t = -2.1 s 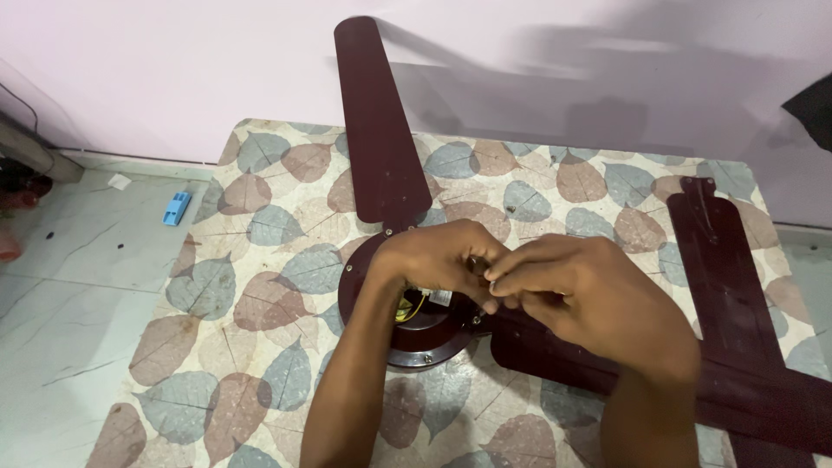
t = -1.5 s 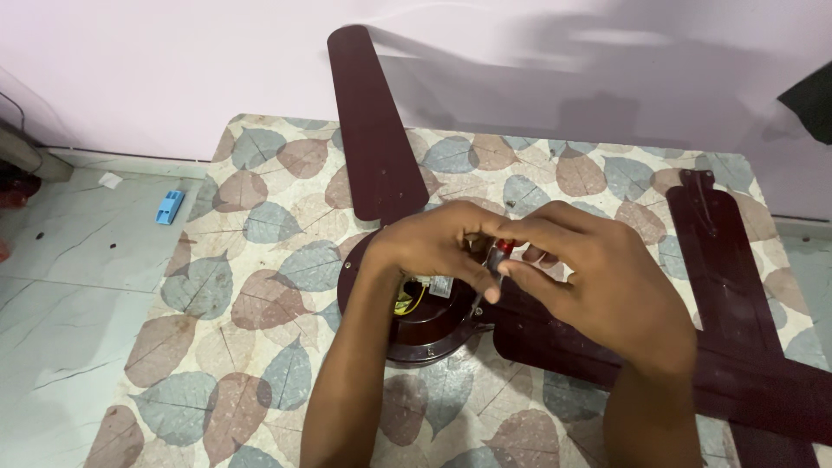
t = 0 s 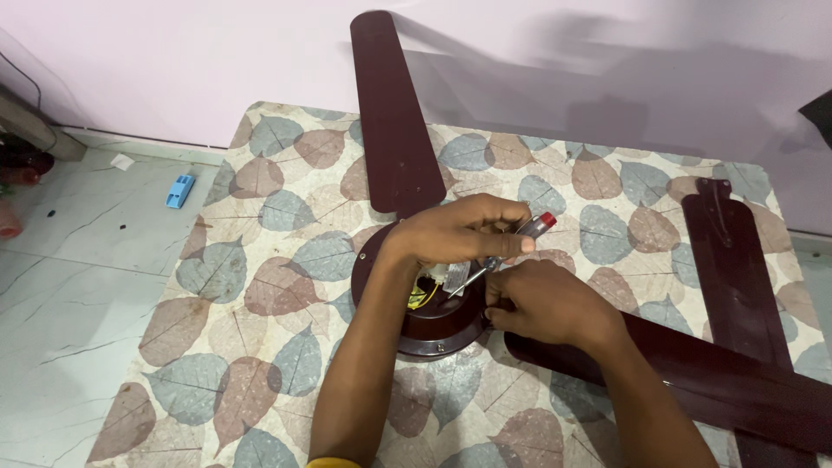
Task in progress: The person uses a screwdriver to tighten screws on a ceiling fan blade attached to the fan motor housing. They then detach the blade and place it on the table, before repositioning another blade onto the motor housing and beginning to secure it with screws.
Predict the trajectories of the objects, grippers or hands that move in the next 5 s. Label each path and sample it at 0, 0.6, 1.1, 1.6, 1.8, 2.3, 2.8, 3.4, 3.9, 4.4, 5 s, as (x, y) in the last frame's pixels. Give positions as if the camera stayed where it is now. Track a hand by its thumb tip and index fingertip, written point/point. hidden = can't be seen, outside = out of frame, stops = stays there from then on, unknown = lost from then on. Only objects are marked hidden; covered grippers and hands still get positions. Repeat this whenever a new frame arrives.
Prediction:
clear screwdriver with red cap: (507, 251) (505, 246) (501, 247) (510, 246) (511, 244) (508, 242) (524, 230) hidden hidden (471, 245) (471, 245)
maroon fan blade: (695, 377) (695, 377) (695, 377) (695, 377) (695, 377) (695, 377) (695, 377) (720, 384) (716, 393) (733, 409) (784, 409)
left hand: (533, 248)/(507, 254) (532, 242)/(512, 251) (529, 242)/(521, 247) (536, 256)/(529, 250) (534, 264)/(518, 245) (528, 261)/(508, 234) (531, 249)/(516, 207) (534, 249)/(516, 216) (534, 300)/(534, 252) (544, 385)/(552, 306) (571, 310)/(602, 263)
right hand: (493, 320)/(503, 315) (504, 260)/(517, 257) (510, 261)/(524, 252) (530, 241)/(523, 218) (549, 237)/(532, 204) (538, 219)/(526, 209) (534, 223)/(540, 207) (526, 354)/(531, 261) (558, 397)/(551, 297) (597, 422)/(583, 301) (610, 367)/(617, 265)

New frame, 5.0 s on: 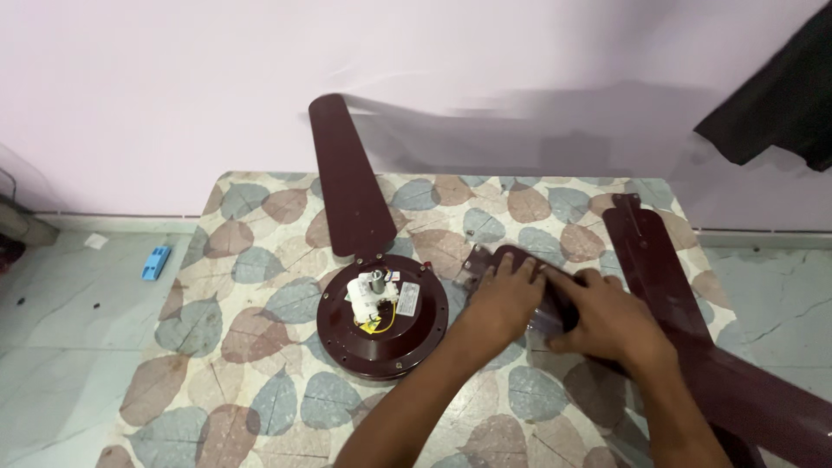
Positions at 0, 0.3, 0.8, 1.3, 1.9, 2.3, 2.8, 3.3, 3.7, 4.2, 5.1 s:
maroon fan blade: (676, 361) (684, 336) (707, 338) (708, 352) (700, 347) (705, 343) (711, 331) (675, 307) stops
left hand: (519, 315)/(539, 271) (565, 279)/(592, 231) (605, 268)/(642, 233) (647, 257)/(660, 242) (646, 260)/(660, 241) (647, 251)/(660, 228) (631, 220)/(631, 241) (568, 279)/(600, 285) (578, 286)/(600, 292) (569, 309)/(586, 321) (471, 243)/(467, 234)
right hand: (554, 358)/(550, 270) (577, 300)/(606, 229) (613, 272)/(651, 237) (632, 268)/(670, 248) (633, 270)/(668, 245) (630, 273)/(672, 240) (659, 209)/(663, 199) (579, 169)/(576, 165) (581, 150)/(580, 145) (583, 156)/(577, 160) (458, 267)/(454, 244)

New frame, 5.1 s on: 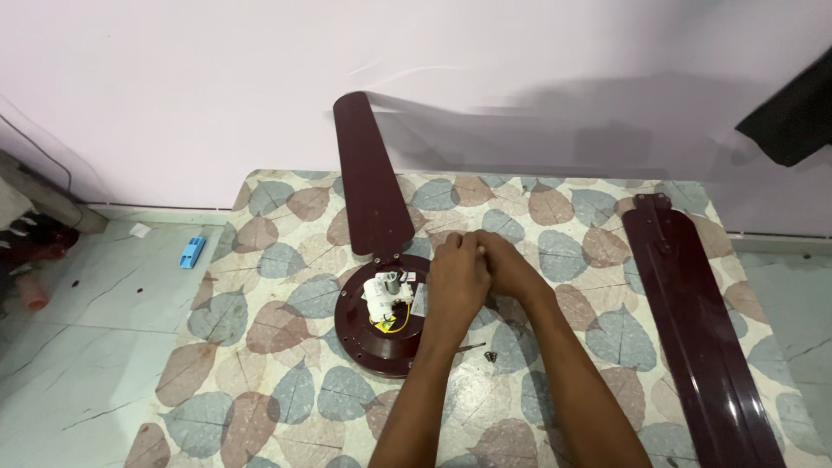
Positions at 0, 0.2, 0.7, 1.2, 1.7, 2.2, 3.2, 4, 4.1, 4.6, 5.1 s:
clear screwdriver with red cap: hidden hidden hidden (483, 266) (487, 262) (491, 246) (476, 261) (486, 260) (487, 261) (492, 266) (493, 273)
maroon fan blade: (370, 175) (370, 175) (370, 175) (370, 175) (413, 172) (507, 197) (559, 220) (558, 212) (559, 211) (571, 223) (606, 277)
round maroon fan motor housing: (397, 313) (397, 313) (397, 313) (397, 313) (388, 317) (379, 311) stops
left hand: (480, 250)/(477, 241) (469, 264)/(471, 250) (465, 271)/(461, 253) (458, 274)/(455, 267) (457, 273)/(459, 269) (457, 266)/(451, 261) (464, 313)/(438, 252) (479, 304)/(456, 267) (475, 290)/(464, 260) (470, 292)/(476, 265) (487, 345)/(482, 296)
right hand: (468, 271)/(465, 248) (470, 273)/(467, 250) (474, 279)/(465, 256) (498, 251)/(495, 244) (506, 242)/(504, 238) (509, 227)/(507, 210) (480, 242)/(483, 224) (486, 237)/(487, 222) (486, 238)/(487, 225) (487, 241)/(489, 226) (487, 246)/(488, 232)

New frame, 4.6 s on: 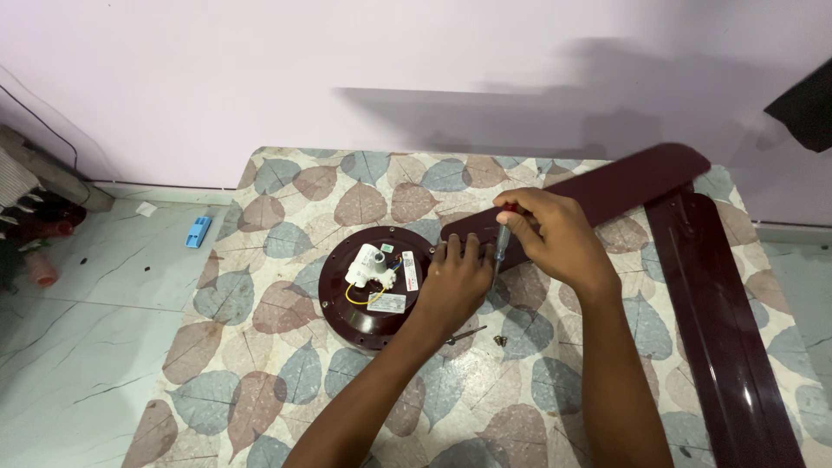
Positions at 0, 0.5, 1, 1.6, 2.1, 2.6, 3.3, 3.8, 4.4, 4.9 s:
clear screwdriver with red cap: (501, 244) (501, 252) (474, 239) (465, 235) (463, 237) stops
maroon fan blade: (584, 202) (620, 256) (621, 289) stops
left hand: (478, 272)/(483, 244) (494, 326)/(490, 276) (468, 239)/(471, 214) (459, 240)/(463, 227) (457, 240)/(462, 227) (457, 243)/(460, 234) (455, 244)/(450, 231) stops
right hand: (496, 216)/(499, 202) (496, 222)/(497, 208) (482, 220)/(481, 207) (465, 231)/(464, 211) (463, 232)/(461, 210) (461, 238)/(450, 216) (458, 230)/(443, 214) (462, 228)/(453, 206) stops

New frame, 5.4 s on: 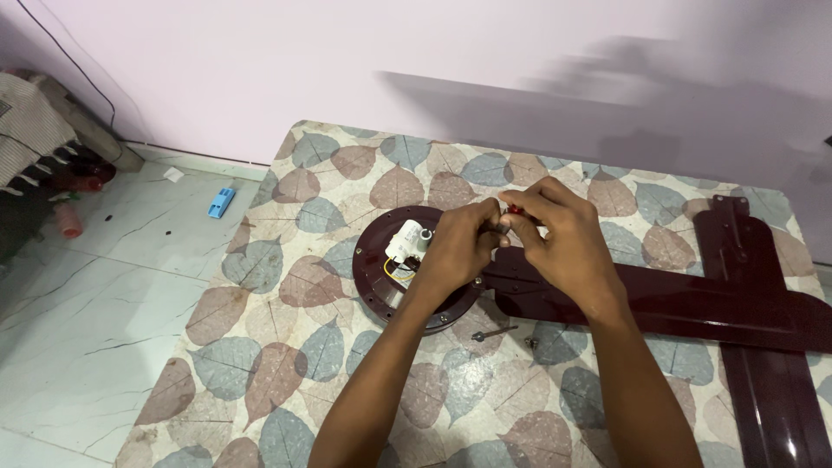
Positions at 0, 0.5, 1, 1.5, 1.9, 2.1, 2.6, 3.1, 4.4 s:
left hand: (498, 235)/(489, 228) (492, 233)/(490, 227) (488, 236)/(492, 227) (493, 239)/(488, 228) (496, 239)/(489, 229) (498, 239)/(496, 227) (500, 239)/(508, 224) (501, 234)/(508, 220) (500, 235)/(508, 232)

